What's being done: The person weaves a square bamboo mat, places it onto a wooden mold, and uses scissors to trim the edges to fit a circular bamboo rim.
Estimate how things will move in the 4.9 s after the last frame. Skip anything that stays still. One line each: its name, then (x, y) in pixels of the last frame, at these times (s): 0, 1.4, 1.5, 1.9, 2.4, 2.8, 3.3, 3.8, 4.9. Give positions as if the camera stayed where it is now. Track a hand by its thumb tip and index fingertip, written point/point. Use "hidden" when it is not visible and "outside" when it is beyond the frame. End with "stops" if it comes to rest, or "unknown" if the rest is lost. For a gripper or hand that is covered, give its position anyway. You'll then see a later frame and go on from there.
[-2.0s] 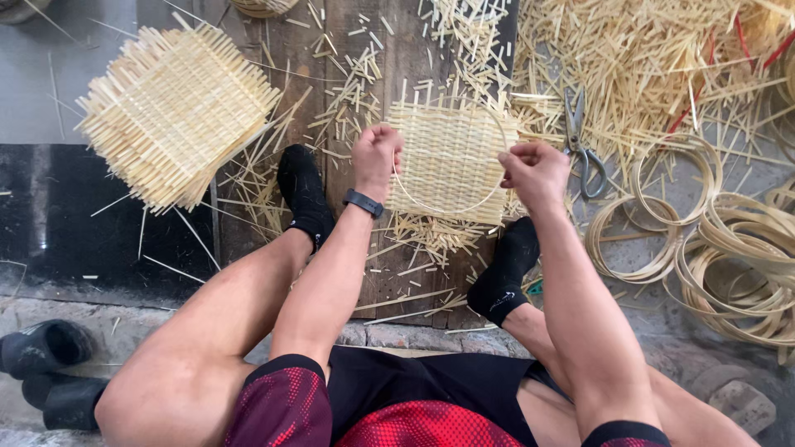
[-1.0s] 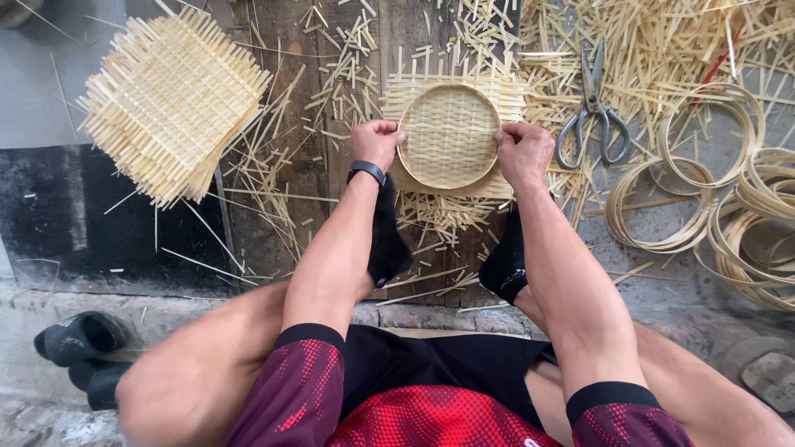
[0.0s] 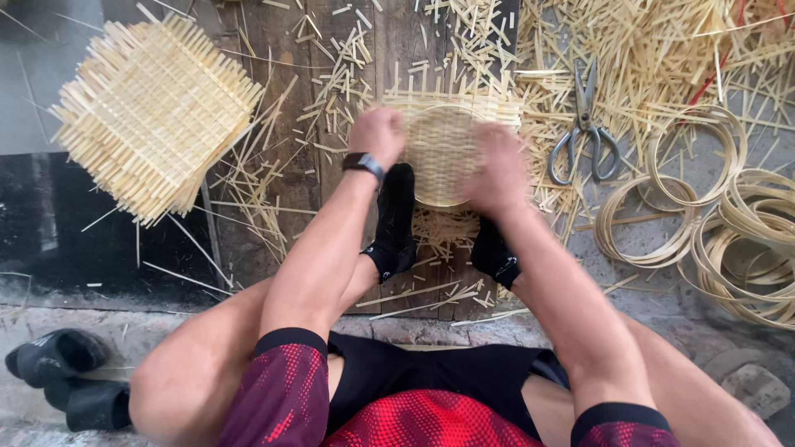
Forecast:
square woven bamboo mat: (447, 151) (443, 159) (443, 157) (469, 147) (449, 159) (449, 159) (455, 152) stops
thin bamboo rim hoop: (443, 155) (443, 161) (443, 158) (468, 151) (450, 161) (450, 161) (456, 152) stops
round wooden mold: hidden hidden hidden (463, 127) (449, 160) (449, 160) (457, 152) stops
large metal scissors: (584, 124) (584, 124) (584, 124) (584, 124) (579, 146) (574, 182) (564, 193) (516, 156) (516, 159)
left hand: (394, 126)/(397, 129) (450, 99)/(444, 115) (453, 100)/(448, 111) (470, 173)/(469, 158) (589, 284)/(604, 267) (547, 192)/(562, 187) (472, 180)/(476, 128) (482, 179)/(450, 124) (477, 185)/(462, 124)
right hand: (471, 169)/(475, 132) (470, 106)/(474, 131) (469, 104)/(470, 122) (657, 160)/(666, 174) (557, 197)/(588, 178) (551, 218)/(565, 212) (542, 208)/(563, 214) (521, 177)/(547, 160) (523, 176)/(542, 167)

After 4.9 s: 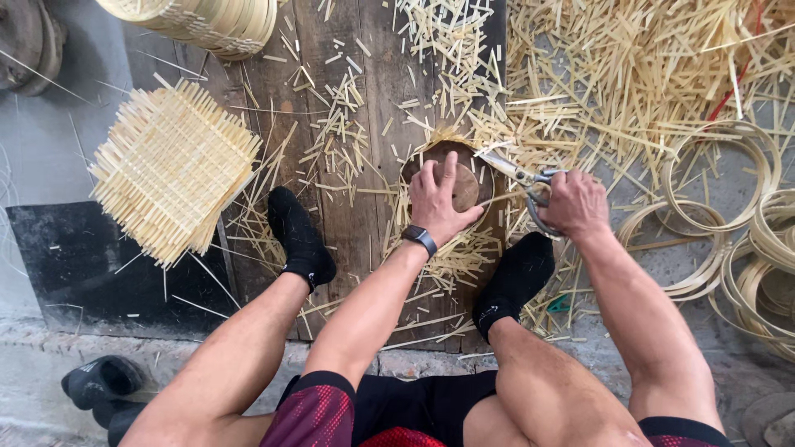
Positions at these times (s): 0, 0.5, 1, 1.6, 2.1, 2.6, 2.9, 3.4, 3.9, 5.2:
thin bamboo rim hoop: (448, 184) (453, 189) (456, 192) (458, 192) (457, 193) (456, 191) (457, 192) (452, 198) (449, 201) (461, 204)
round wooden mold: (450, 184) (453, 189) (457, 192) (458, 192) (457, 193) (455, 189) (456, 192) (453, 198) (450, 202) (460, 204)
large metal scissors: (524, 180) (518, 176) (522, 175) (525, 179) (532, 179) (528, 175) (528, 176) (526, 179) (553, 164) (599, 147)
left hand: (478, 211)/(453, 150) (460, 230)/(479, 169) (478, 221)/(479, 173) (474, 224)/(456, 160) (457, 230)/(474, 175) (474, 219)/(463, 157) (466, 226)/(476, 167) (447, 232)/(485, 194) (441, 240)/(484, 205) (423, 186)/(418, 181)
right hand: (538, 196)/(562, 185) (523, 193)/(555, 178) (531, 195)/(563, 176) (545, 193)/(567, 185) (551, 192)/(574, 189) (545, 189)/(568, 174) (554, 189)/(565, 178) (544, 196)/(565, 184) (564, 196)/(582, 195) (503, 210)/(505, 215)

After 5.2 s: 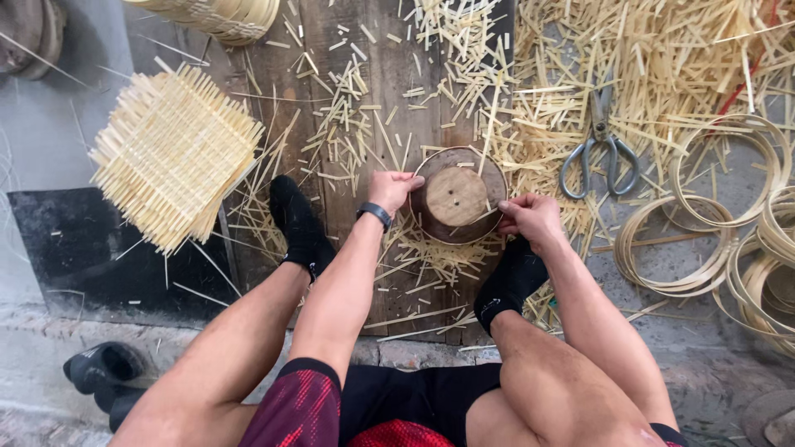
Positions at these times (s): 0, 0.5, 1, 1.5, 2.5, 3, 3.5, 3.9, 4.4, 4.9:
thin bamboo rim hoop: (460, 195) (460, 177) (458, 189) (446, 191) hidden hidden hidden hidden hidden hidden
round wooden mold: (458, 195) (459, 177) (465, 193) (488, 202) (452, 166) (458, 157) hidden hidden hidden hidden
square woven bamboo mat: (176, 154) (176, 154) (176, 154) (176, 154) (176, 154) (165, 146) (430, 163) (436, 160) (445, 157) (438, 164)
left hand: (422, 177)/(416, 173) (442, 216)/(443, 216) (423, 210)/(421, 205) (410, 175)/(417, 166) (395, 166)/(388, 145) (222, 174)/(211, 154) (433, 216)/(434, 207) (391, 174)/(376, 159) (393, 167)/(388, 153) (342, 157)/(326, 145)
right hand: (501, 201)/(503, 206) (487, 212)/(485, 215) (459, 219)/(505, 169) (507, 204)/(495, 191) (482, 192)/(474, 193) (507, 200)/(496, 203) (516, 168)/(496, 172) (488, 175)/(491, 170) (564, 173)/(577, 165) (678, 183)/(678, 183)

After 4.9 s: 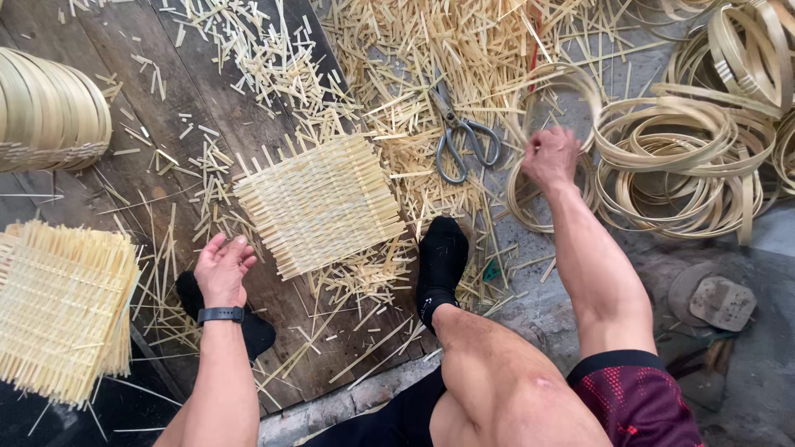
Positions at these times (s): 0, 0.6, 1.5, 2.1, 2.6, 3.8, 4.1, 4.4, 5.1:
thin bamboo rim hoop: (558, 112) (476, 136) (407, 259) (357, 216) (313, 202) (342, 199) (345, 199) (346, 207) (347, 205)
left hand: (242, 240)/(224, 234) (361, 219)/(363, 193) (305, 186)/(350, 233) (245, 216)/(268, 237) (207, 253)/(220, 222) (296, 222)/(288, 220) (298, 223)/(292, 224) (296, 225)/(289, 225) (312, 171)/(312, 163)
right hand: (534, 148)/(533, 148) (523, 180)/(513, 183) (358, 221)/(346, 216) (393, 154)/(404, 196) (357, 192)/(358, 185) (373, 182)/(377, 176) (375, 187)/(381, 178) (371, 196)/(377, 183) (330, 274)/(305, 231)

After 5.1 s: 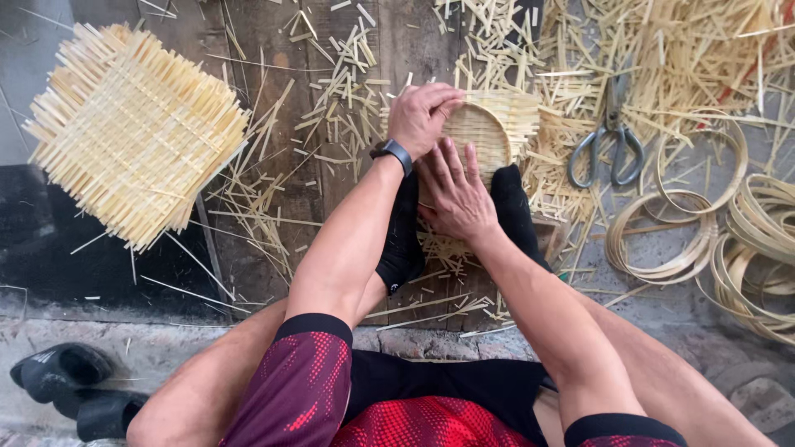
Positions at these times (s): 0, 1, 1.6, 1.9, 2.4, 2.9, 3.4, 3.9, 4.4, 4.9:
large metal scissors: (611, 125) (611, 125) (611, 125) (611, 125) (611, 125) (604, 137) (587, 184) (514, 195) (526, 166) (549, 162)
square woven bamboo mat: (465, 147) (463, 152) (461, 149) (451, 157) (454, 158) (446, 168) (454, 162) (453, 164) stops
thin bamboo rim hoop: (461, 151) (458, 154) (457, 155) (450, 158) (453, 157) (445, 171) (454, 164) stops
left hand: (460, 101)/(463, 92) (458, 100)/(457, 98) (451, 96)/(455, 95) (450, 94)/(454, 92) (477, 142)/(470, 109) (426, 222)/(432, 215) (480, 190)/(467, 139) (478, 189)/(455, 136) (466, 206)/(477, 151) (465, 208)/(476, 152)
right hand: (418, 213)/(418, 159) (442, 218)/(461, 233) (437, 195)/(437, 155) (472, 100)/(470, 99) (641, 124)/(639, 112) (582, 187)/(612, 167) (557, 206)/(571, 205) (495, 210)/(501, 216) (537, 181)/(557, 178) (556, 175)/(575, 174)

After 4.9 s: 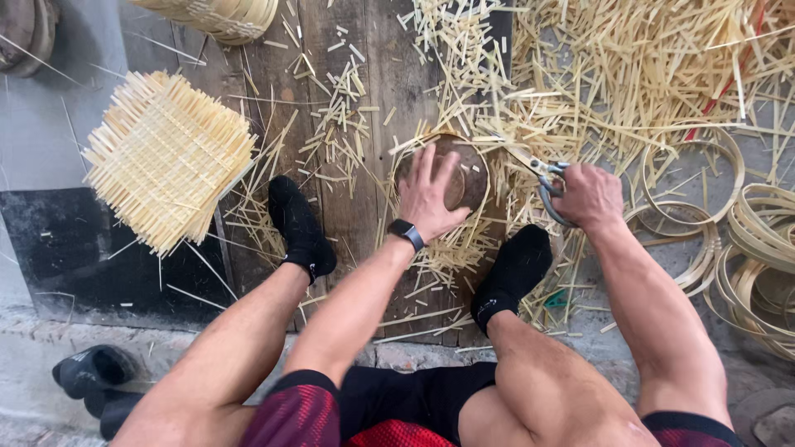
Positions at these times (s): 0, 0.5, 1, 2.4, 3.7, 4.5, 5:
round wooden mold: (442, 180) (443, 186) (446, 192) (449, 193) (446, 190) (453, 195) (454, 199)
large metal scissors: (539, 170) (522, 176) (517, 177) (506, 172) (521, 174) (579, 139) (575, 140)
thin bamboo rim hoop: (442, 181) (443, 186) (446, 192) (449, 193) (446, 190) (451, 193) (454, 198)
left hand: (455, 217)/(459, 162) (465, 204)/(442, 153) (452, 220)/(463, 166) (460, 224)/(468, 170) (447, 231)/(465, 179) (456, 170)/(435, 142) (460, 155)/(452, 154)
right hand: (549, 184)/(571, 183) (529, 195)/(559, 184) (525, 197)/(556, 175) (523, 193)/(542, 166) (537, 194)/(552, 188) (563, 178)/(584, 160) (490, 187)/(493, 189)

